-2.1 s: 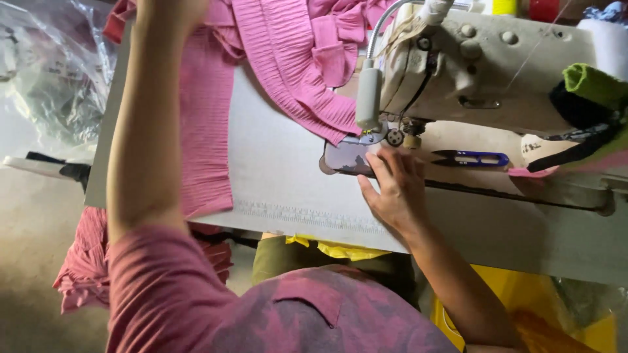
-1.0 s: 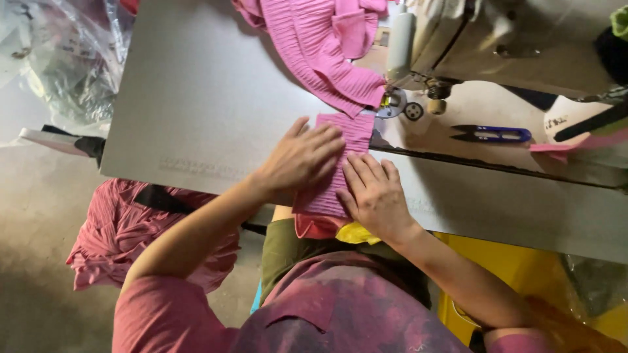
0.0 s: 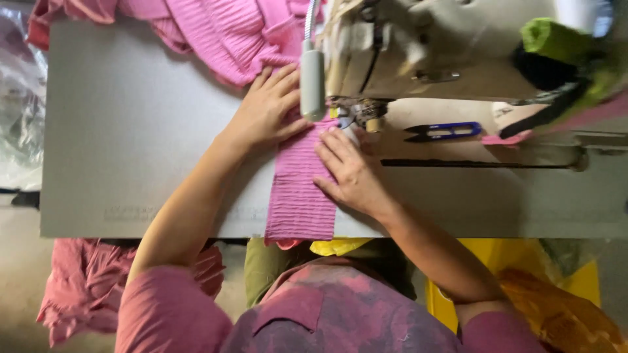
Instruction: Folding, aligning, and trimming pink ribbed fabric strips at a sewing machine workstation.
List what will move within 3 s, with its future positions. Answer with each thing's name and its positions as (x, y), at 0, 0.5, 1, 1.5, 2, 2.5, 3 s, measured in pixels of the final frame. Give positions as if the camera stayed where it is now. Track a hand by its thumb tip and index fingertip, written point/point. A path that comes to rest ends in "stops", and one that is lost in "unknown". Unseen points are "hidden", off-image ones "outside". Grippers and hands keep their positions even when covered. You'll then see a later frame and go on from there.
pink ribbed fabric strip: (304, 186) (307, 183) (281, 199) stops
narrow pink ribbed fabric strip: (579, 116) outside (361, 255) (303, 230) (315, 205) (319, 199) (315, 194)
left hand: (312, 123)/(310, 94) (326, 203)/(323, 169) (342, 212)/(354, 222) (299, 167)/(315, 165) (327, 140)/(322, 128) (329, 115)/(316, 115) (329, 112)/(309, 89)
right hand: (311, 177)/(315, 143) outside (375, 294)/(368, 267) (297, 286)/(301, 274) (308, 266)/(312, 270) (315, 271)/(340, 274) (320, 173)/(330, 139)

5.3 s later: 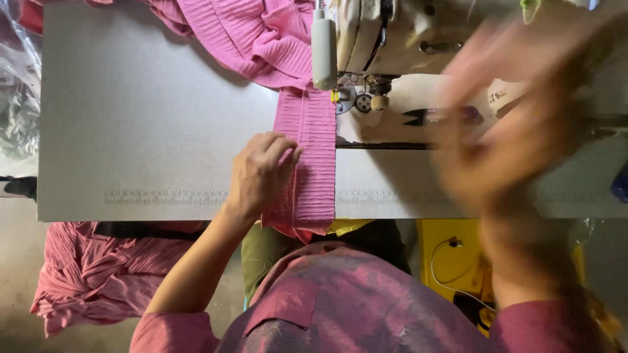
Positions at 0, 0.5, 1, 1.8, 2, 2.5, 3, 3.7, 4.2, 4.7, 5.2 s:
pink ribbed fabric strip: (289, 172) (291, 174) (282, 171) (287, 167) (286, 160) (284, 161) (285, 161) (286, 155) (283, 180) (288, 188) (287, 169)
narrow pink ribbed fabric strip: (316, 172) (321, 169) (315, 166) (317, 160) (318, 160) (316, 165) (317, 159) (318, 154) (316, 180) (319, 189) (316, 171)
left hand: (300, 150)/(295, 149) (315, 147)/(311, 138) (320, 106)/(321, 81) (304, 141)/(297, 144) (303, 143)/(298, 146) (314, 153)/(330, 136) (324, 76)/(317, 54) (310, 239)/(318, 233) (323, 272)/(322, 267) (326, 291)/(331, 285) (324, 293)/(323, 287)

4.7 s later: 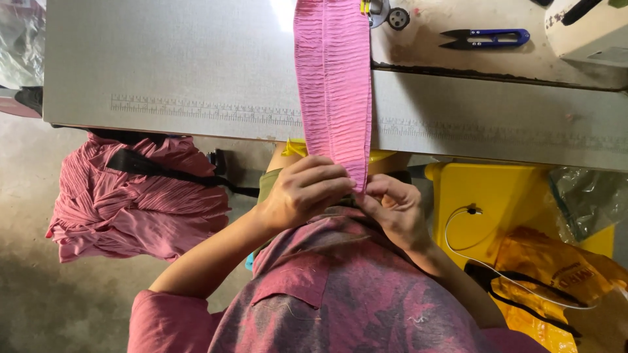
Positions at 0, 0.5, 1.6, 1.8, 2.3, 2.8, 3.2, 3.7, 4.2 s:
pink ribbed fabric strip: (313, 78) (316, 50) (317, 16) outside outside outside outside outside outside
narrow pink ribbed fabric strip: (349, 78) (349, 50) (351, 16) outside (347, 16) outside outside outside (355, 16)
left hand: (348, 188)/(354, 186) (345, 191)/(344, 190) (354, 105)/(350, 100) (352, 63)/(344, 57) outside (349, 93)/(350, 99) (323, 62)/(330, 51) (355, 70)/(363, 56) (359, 32)/(362, 3)
right hand: (352, 198)/(357, 194) (387, 120)/(392, 126) (354, 92)/(359, 82) (358, 90)/(358, 73) (365, 35)/(366, 21) (361, 95)/(355, 90) (366, 98)/(361, 100) (355, 107)/(349, 101) (363, 58)/(359, 59)

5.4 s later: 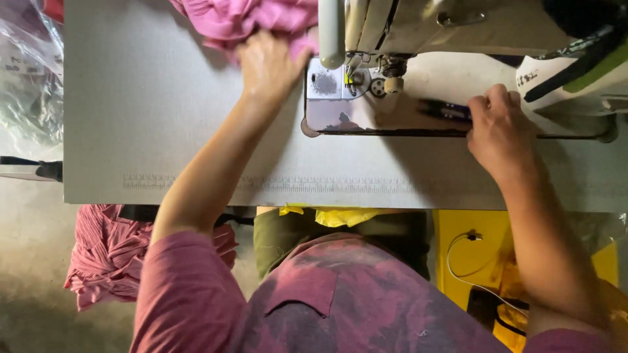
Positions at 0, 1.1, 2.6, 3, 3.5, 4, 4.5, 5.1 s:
blue thread snips: (453, 112) (362, 174) (591, 156) (541, 154) (289, 204) (295, 205) (288, 199) (294, 190)
pink ribbed fabric strip: (270, 24) (270, 151) (422, 162) (428, 157) (393, 168) stops
narrow pink ribbed fabric strip: (285, 22) (297, 105) (424, 143) (430, 141) (417, 148) stops
pink ribbed fabric band: hidden (201, 54) (150, 76) (148, 73) (142, 89) (143, 94) (144, 97) (152, 93)
left hand: (310, 53)/(278, 56) (323, 199)/(319, 184) (245, 153)/(242, 151) (246, 154)/(242, 153) (233, 164)/(234, 162) (232, 164)/(233, 162) (230, 169)/(230, 168) (242, 201)/(243, 200)
right hand: (480, 127)/(475, 111) (328, 200)/(344, 153) (573, 145)/(592, 155) (534, 145)/(545, 147) (284, 175)/(268, 201) (288, 177)/(277, 200) (281, 170)/(270, 196) (278, 201)/(272, 199)

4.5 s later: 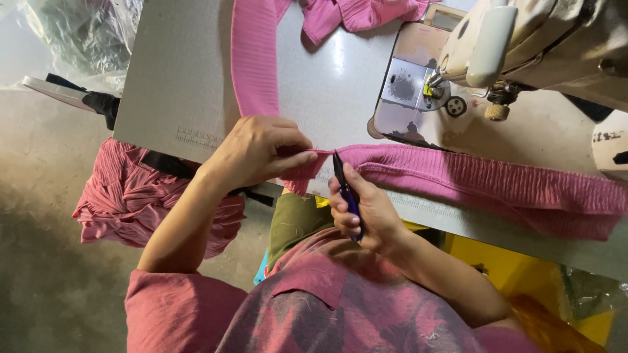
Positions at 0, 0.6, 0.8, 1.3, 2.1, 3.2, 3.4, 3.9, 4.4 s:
blue thread snips: (346, 194) (362, 189) (505, 250) outside (536, 199) (350, 174) (397, 198) outside (612, 183)
pink ribbed fabric band: (255, 59) (267, 57) (305, 125) (485, 192) (462, 166) (449, 159) (449, 159) (449, 159) hidden
pink ribbed fabric band: hidden hidden hidden (324, 82) (304, 59) (277, 61) (313, 51) (534, 203) (446, 166)
pink ribbed fabric band: hidden hidden hidden hidden hidden (255, 1) (255, 1) (283, 120) (243, 82)
left hand: (312, 152)/(310, 151) (323, 189)/(323, 188) (326, 217)/(317, 201) (328, 175)/(322, 174) (346, 136)/(326, 131) (314, 167)/(314, 172) (353, 207)/(354, 186) (294, 196)/(292, 196) (281, 147)/(280, 139)
right hand: (350, 164)/(330, 187) (349, 196)/(336, 192) (464, 205)/(464, 200) outside (523, 185)/(540, 181) (328, 178)/(323, 169) (366, 198)/(371, 198) outside (624, 163)/(623, 175)

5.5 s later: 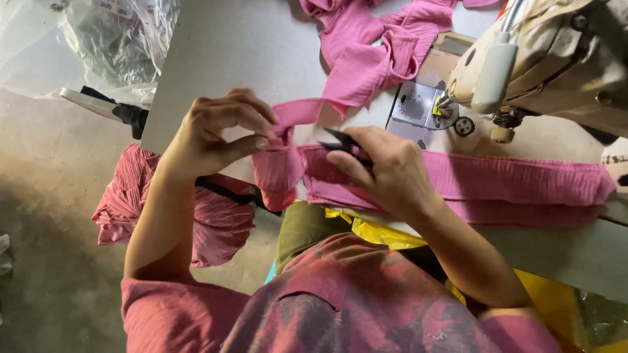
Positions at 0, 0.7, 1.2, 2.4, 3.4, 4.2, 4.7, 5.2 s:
blue thread snips: (351, 150) (357, 155) (375, 169) hidden hidden (310, 157) (485, 221) hidden
pink ribbed fabric band: (280, 152) (206, 96) (151, 47) (436, 236) (451, 167) stops
pink ribbed fabric band: (368, 69) (358, 59) (343, 72) (324, 117) (340, 93) (329, 98) (275, 145) (441, 209)
pink ribbed fabric band: hidden hidden hidden hidden hidden hidden (406, 14) (352, 81)
left hand: (275, 144)/(277, 141) (201, 51)/(194, 52) (214, 28)/(222, 39) (240, 211)/(231, 212) (280, 152)/(283, 150) (288, 162)/(270, 167) (254, 160)/(249, 157) (268, 195)/(235, 201)
right hand: (329, 156)/(342, 137) (338, 175)/(363, 157) (357, 162)/(367, 167) unknown

